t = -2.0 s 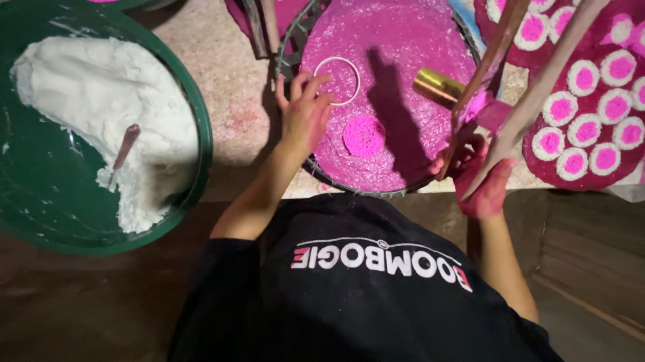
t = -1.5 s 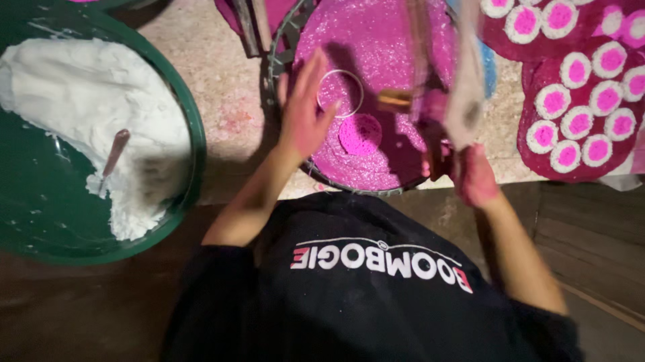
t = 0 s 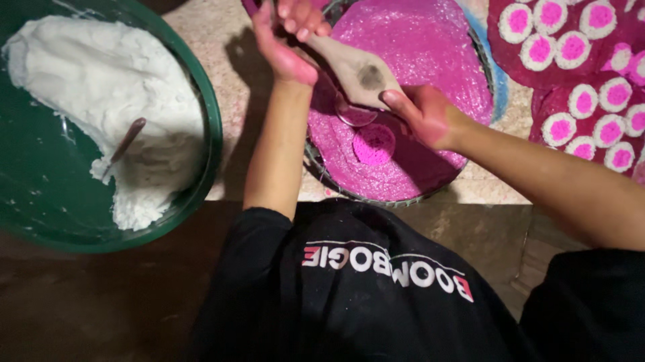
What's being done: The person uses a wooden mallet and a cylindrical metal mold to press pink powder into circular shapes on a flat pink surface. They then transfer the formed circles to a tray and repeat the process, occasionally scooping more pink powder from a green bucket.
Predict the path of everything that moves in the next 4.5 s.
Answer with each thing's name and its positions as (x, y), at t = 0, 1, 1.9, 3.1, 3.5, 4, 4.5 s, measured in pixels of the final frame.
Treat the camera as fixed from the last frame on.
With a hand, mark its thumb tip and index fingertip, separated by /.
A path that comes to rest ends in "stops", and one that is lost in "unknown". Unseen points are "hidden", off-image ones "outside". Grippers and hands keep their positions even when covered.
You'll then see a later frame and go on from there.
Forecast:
wooden press mold with brass cylinder: (348, 101) (529, 113) (490, 91) (336, 113) (345, 103) (394, 105) (483, 130)
wooden press lever with white plunger: (361, 74) (570, 139) (533, 111) (350, 90) (353, 81) (417, 81) (518, 122)
thin white ring: (356, 108) (365, 56) (338, 92) (335, 117) (335, 117) (335, 117) (333, 101)
left hand: (265, 4)/(283, 18) (352, 87)/(359, 15) (332, 117)/(333, 111) (243, 41)/(273, 57) (246, 25)/(277, 49) (315, 61)/(328, 44) (343, 130)/(322, 51)
right hand: (388, 94)/(392, 112) (573, 171)/(506, 161) (542, 147)/(479, 137) (374, 97)/(389, 117) (375, 92)/(388, 91) (455, 100)/(451, 128) (515, 166)/(463, 164)

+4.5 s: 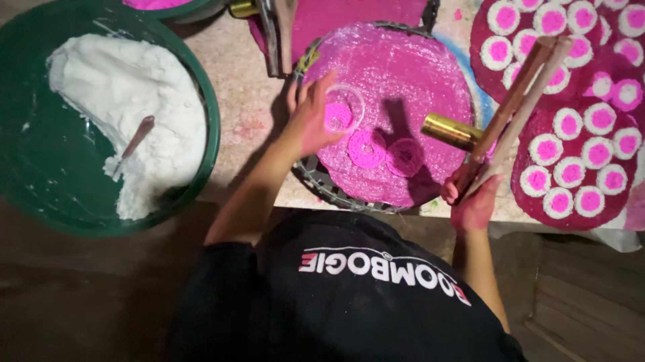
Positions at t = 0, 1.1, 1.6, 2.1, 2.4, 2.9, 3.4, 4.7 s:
wooden press mold with brass cylinder: (478, 143) (167, 338) (28, 156) (37, 161) (48, 169) (32, 171) outside outside
wooden press lever with white plunger: (509, 136) (254, 335) (8, 83) (5, 87) (22, 100) outside outside outside
thin white ring: (341, 109) (320, 66) stops
long wooden spatula with pink tip: hidden outside outside outside outside outside outside (117, 35)
left hand: (349, 136)/(334, 65) (181, 335)/(205, 296) (49, 189)/(71, 162) (77, 148)/(58, 134) (93, 153)/(73, 139) (75, 152)/(37, 134) outside (7, 35)/outside
right hand: (507, 175)/(459, 174) (276, 347)/(294, 303) outside outside outside outside outside (136, 46)/(105, 24)

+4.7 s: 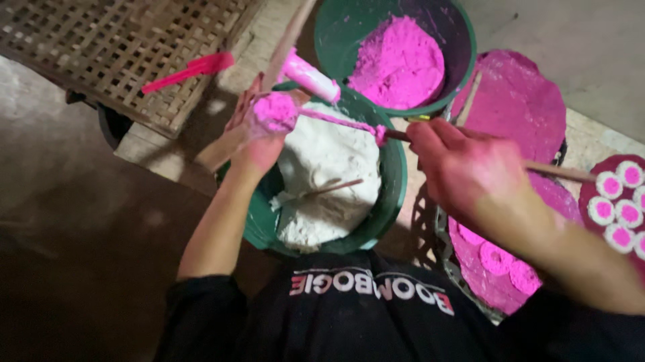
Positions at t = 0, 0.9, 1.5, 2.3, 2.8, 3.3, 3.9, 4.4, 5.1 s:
wooden press mold with brass cylinder: (272, 114) (300, 99) (296, 136) (300, 116) (241, 75) (330, 191) (411, 228) (575, 247) (576, 239)
wooden press lever with white plunger: (284, 60) (304, 38) (320, 90) (300, 41) outside (416, 200) (468, 242) (625, 292) (630, 292)
thin white ring: (489, 189) (489, 189) (489, 189) (489, 189) (489, 189) (489, 189) (489, 189) (489, 189) (448, 198)
round woven tray with pink mat: (509, 246) (509, 246) (509, 246) (509, 246) (509, 246) (509, 246) (509, 246) (466, 207) (504, 209)
long wooden spatula with pink tip: (403, 136) (361, 152) (400, 153) (360, 140) (435, 36) (436, 70) (436, 70) (436, 70) hidden
left hand: (301, 110)/(272, 76) (315, 99)/(303, 41) (318, 144)/(319, 122) (307, 112)/(284, 78) (265, 101)/(273, 92) (363, 215)/(365, 187) (425, 253)/(446, 235) (407, 147)/(406, 137) (422, 224)/(432, 213)
right hand: (430, 148)/(413, 131) (371, 164)/(358, 145) (424, 171)/(396, 143) (360, 150)/(349, 118) (417, 45)/outside (434, 223)/(451, 194) (479, 281)/(506, 204) (535, 312)/(551, 281) (537, 303)/(556, 270)

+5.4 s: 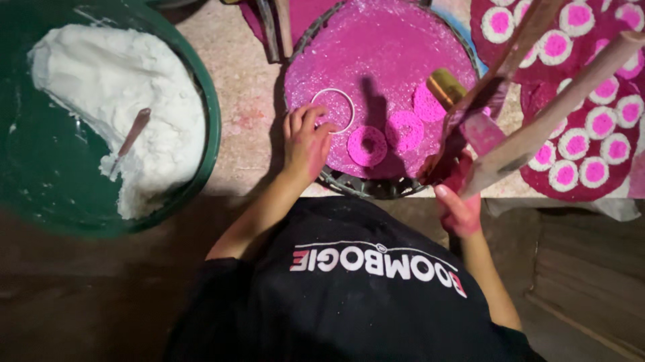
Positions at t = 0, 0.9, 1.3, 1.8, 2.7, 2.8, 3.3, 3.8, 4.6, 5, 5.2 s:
wooden press mold with brass cylinder: (466, 109) (368, 138) (349, 120) (348, 121) (408, 107) (446, 112) (492, 121) (487, 124) (493, 131) (485, 130) (477, 121)
wooden press lever with white plunger: (514, 153) (409, 100) (373, 95) (376, 103) (449, 108) (494, 108) (547, 154) (539, 159) (545, 160) (536, 161) (525, 155)
thin white ring: (332, 111) (335, 119) (336, 123) (336, 123) (336, 123) (336, 123) (338, 125) (337, 125) (335, 101) (326, 78) (319, 99)
left hand: (330, 137)/(334, 130) (303, 63)/(317, 40) (273, 45)/(288, 37) (289, 57)/(301, 51) (338, 62)/(350, 41) (335, 109)/(334, 70) (320, 140)/(322, 128) (328, 136)/(327, 134) (336, 128)/(316, 66) (301, 110)/(296, 78) (319, 127)/(320, 115)
right hand: (439, 193)/(453, 149) (439, 125)/(415, 159) (408, 114)/(406, 152) (404, 119)/(404, 151) (473, 136)/(458, 161) (508, 149)/(474, 170) (548, 193)/(501, 178) (541, 198)/(483, 164) (542, 203)/(488, 167) (536, 203)/(484, 170) (531, 191)/(480, 169)

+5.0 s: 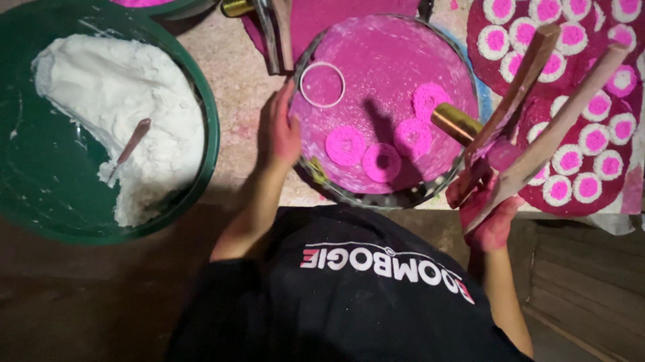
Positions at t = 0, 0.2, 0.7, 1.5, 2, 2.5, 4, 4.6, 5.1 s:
wooden press mold with brass cylinder: (476, 136) (468, 127) (439, 123) (319, 121) (327, 112) (323, 126) (427, 146) (246, 335) outside
wooden press lever with white plunger: (524, 166) (514, 160) (490, 144) (333, 101) (343, 95) (339, 104) (465, 157) (286, 357) (180, 180)
thin white ring: (321, 84) (315, 104) (326, 118) (371, 109) stops
round woven tray with pink mat: (385, 109) (373, 114) stops
left hand: (297, 115)/(292, 84) (315, 132)/(316, 120) (327, 147)/(331, 132) (226, 56)/(253, 66) (259, 50)/(273, 62) (256, 55)/(271, 68) (390, 163)/(407, 105) (251, 320)/(253, 299) (43, 263)/(86, 214)
right hand: (525, 206)/(475, 175) (519, 195)/(471, 174) (495, 182)/(447, 162) (359, 118)/(380, 141) (360, 111)/(374, 108) (361, 117)/(370, 127) (451, 207)/(447, 189) outside/(331, 309) (228, 131)/(211, 126)

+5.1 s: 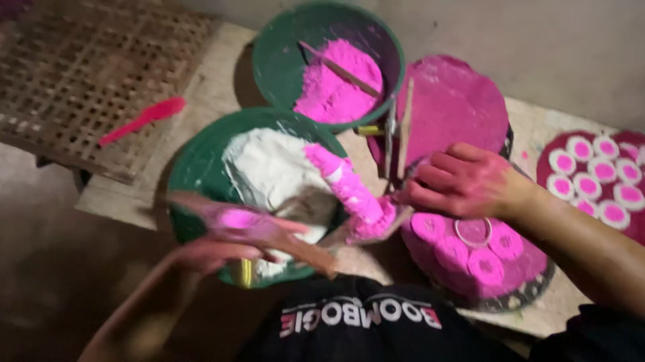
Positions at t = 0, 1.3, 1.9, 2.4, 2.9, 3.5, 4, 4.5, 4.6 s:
wooden press mold with brass cylinder: (240, 226) (205, 158) (189, 141) (286, 140) (261, 134) (279, 138) (285, 131) (292, 134) (258, 107)
wooden press lever with white plunger: (368, 219) (219, 107) (195, 90) (317, 97) (294, 96) (308, 102) (315, 94) (323, 91) (283, 65)
long wooden spatula with pink tip: (345, 73) (367, 55) (353, 86) (375, 108) (379, 121) (374, 128) (382, 130) (378, 134) (386, 120)
left hand: (269, 252)/(290, 230) (233, 160)/(233, 154) (217, 143)/(213, 131) (296, 126)/(301, 109) (284, 145)/(284, 132) (294, 136)/(288, 122) (296, 127)/(288, 99) (298, 123)/(289, 95) (286, 107)/(278, 89)
right hand: (414, 192)/(407, 187) (347, 56)/(346, 57) (353, 87)/(339, 77) (388, 105)/(370, 90) (390, 127)/(364, 111) (364, 137)/(351, 125) (368, 137)/(350, 119) (364, 146)/(344, 122) (381, 132)/(368, 112)

